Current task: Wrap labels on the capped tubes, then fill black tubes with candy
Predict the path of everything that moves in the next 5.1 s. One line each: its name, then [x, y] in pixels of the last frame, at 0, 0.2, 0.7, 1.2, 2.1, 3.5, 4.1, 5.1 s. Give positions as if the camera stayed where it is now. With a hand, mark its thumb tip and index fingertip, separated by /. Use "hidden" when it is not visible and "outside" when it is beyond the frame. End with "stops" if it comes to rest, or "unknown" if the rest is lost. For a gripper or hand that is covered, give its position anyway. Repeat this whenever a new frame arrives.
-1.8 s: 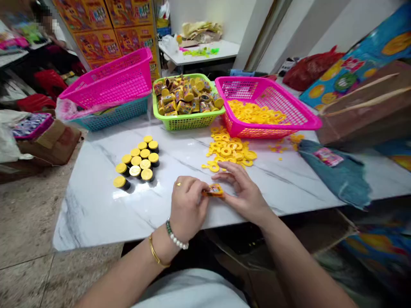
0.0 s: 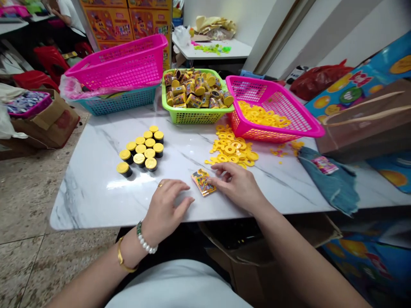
stack of printed label sleeves: [204, 181] [203, 181] [200, 184] [202, 184] [198, 176] [181, 181] stops
black tube with yellow cap: [151, 164] [151, 164] [151, 164] [151, 164] [151, 164] [151, 164] [151, 164] [152, 186]
yellow printed label sleeve: hidden hidden hidden hidden hidden [150, 213] [141, 217] [122, 216]
left hand: [189, 196]/[190, 190] [193, 201]/[187, 185] [199, 191]/[192, 182] [198, 192]/[194, 187] [194, 187]/[187, 179] [132, 211]/[136, 217] [133, 219]/[134, 224] [112, 218]/[125, 217]
right hand: [209, 178]/[211, 172] [205, 178]/[208, 177] [203, 178]/[196, 172] [203, 183]/[199, 173] [197, 170]/[189, 158] [147, 207]/[157, 219] [144, 212]/[151, 220] [149, 188]/[152, 175]

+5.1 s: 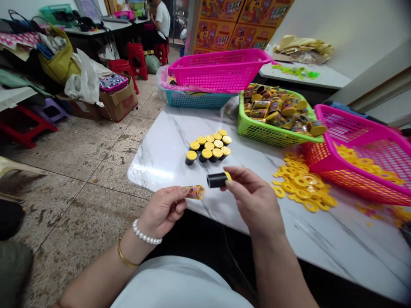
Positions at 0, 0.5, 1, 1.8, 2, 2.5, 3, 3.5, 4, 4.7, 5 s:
black tube with yellow cap: [218, 180] [217, 192] [213, 197] [211, 198] [216, 198] [209, 200] [202, 198] [213, 185] [218, 185] [219, 179] [225, 181]
yellow printed label sleeve: [196, 192] [199, 193] [195, 191] [196, 194] [201, 195] [202, 197] [199, 197] [211, 183] [216, 183] [218, 176] [224, 179]
left hand: [194, 190]/[191, 195] [200, 188]/[193, 196] [193, 185]/[190, 191] [193, 188]/[187, 192] [197, 191]/[193, 196] [210, 199]/[206, 191] [214, 191]/[210, 192] [217, 182]/[211, 180] [216, 175]/[212, 181] [225, 167]/[214, 183] [231, 170]/[224, 184]
right hand: [223, 180]/[224, 170] [222, 187]/[224, 186] [218, 200]/[224, 194] [216, 203]/[222, 195] [219, 201]/[226, 194] [216, 207]/[219, 196] [214, 204]/[215, 193] [224, 190]/[221, 182] [225, 190]/[226, 182] [233, 186]/[229, 169] [233, 183]/[234, 178]

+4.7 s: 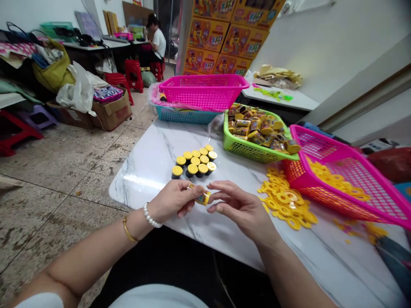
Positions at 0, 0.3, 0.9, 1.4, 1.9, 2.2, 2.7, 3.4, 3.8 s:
black tube with yellow cap: [202, 196] [208, 198] [206, 199] [309, 124] hidden hidden hidden hidden hidden
black tube with yellow cap: [177, 173] [177, 173] [177, 173] [177, 173] [177, 173] [177, 173] [192, 188] stops
yellow printed label sleeve: [200, 194] [207, 197] [204, 196] [307, 122] hidden hidden hidden hidden hidden
left hand: [206, 186]/[197, 200] [211, 189]/[207, 202] [209, 187]/[203, 201] [209, 189]/[207, 192] [214, 199]/[207, 202] [179, 177]/[171, 166] [193, 194]/[192, 182] [190, 219]/[191, 229] [184, 217]/[187, 223]
right hand: [214, 205]/[211, 187] [215, 201]/[216, 196] [208, 206]/[210, 199] [314, 118]/[316, 117] [276, 134]/[271, 133] [242, 187]/[237, 186] [240, 202]/[240, 205] [198, 217]/[198, 225] [200, 214]/[202, 237]

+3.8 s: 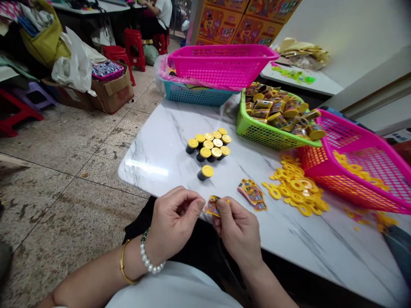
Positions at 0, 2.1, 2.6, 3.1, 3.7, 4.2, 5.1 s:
black tube with yellow cap: [205, 173] [205, 173] [205, 173] [205, 173] [205, 173] [210, 178] [215, 194]
yellow printed label sleeve: [214, 206] hidden hidden [192, 186] [186, 187] [188, 189] [200, 190]

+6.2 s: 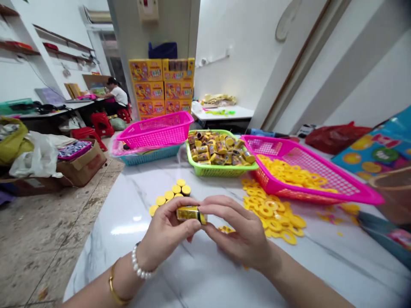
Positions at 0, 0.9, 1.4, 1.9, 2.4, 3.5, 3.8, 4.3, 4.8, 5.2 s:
black tube with yellow cap: [195, 215] [194, 213] [198, 219] [193, 209] [193, 209] [196, 221] [194, 222] [219, 169] hidden hidden
yellow printed label sleeve: [188, 214] [191, 213] [194, 217] [190, 208] [189, 208] [195, 220] [193, 220] [218, 167] hidden hidden
left hand: [204, 221]/[198, 204] [199, 218]/[196, 204] [195, 210]/[195, 216] [192, 204]/[193, 199] [196, 213]/[191, 189] [194, 210]/[195, 224] [192, 205]/[194, 227] [181, 194]/[190, 208] [156, 178]/[157, 185] [202, 230]/[198, 238]
right hand: [210, 222]/[202, 213] [200, 214]/[201, 209] [206, 216]/[206, 215] [200, 220]/[200, 208] [198, 220]/[199, 206] [203, 224]/[202, 217] [201, 222]/[200, 216] [223, 170]/[224, 166] [239, 163]/[237, 158] [230, 245]/[232, 252]

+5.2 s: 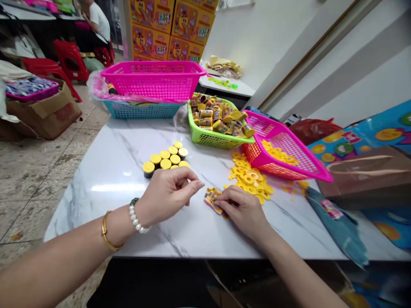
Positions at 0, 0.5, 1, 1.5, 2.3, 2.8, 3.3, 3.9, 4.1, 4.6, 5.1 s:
black tube with yellow cap: [185, 167] [185, 167] [185, 167] [185, 167] hidden hidden hidden [204, 159] [203, 159] [201, 167] [204, 168]
yellow printed label sleeve: hidden [193, 167] [188, 174] [200, 169] [196, 171] [193, 174] [183, 157] [184, 162] [184, 159] [187, 164] [197, 168]
left hand: [205, 184]/[198, 191] [199, 158]/[193, 174] [188, 161]/[185, 166] [191, 158]/[188, 170] [192, 162]/[193, 170] [198, 170]/[193, 177] [187, 151]/[179, 162] [187, 155]/[180, 162] [185, 152]/[180, 158] [186, 150]/[179, 165] [193, 157]/[186, 156]
right hand: [217, 200]/[217, 205] [201, 164]/[196, 167] [189, 176]/[187, 170] [205, 163]/[206, 182] [201, 168]/[205, 184] [201, 169]/[198, 180] [192, 169]/[189, 167] [212, 160]/[209, 154] [207, 160]/[208, 156] [201, 170]/[210, 166] [206, 174]/[215, 166]

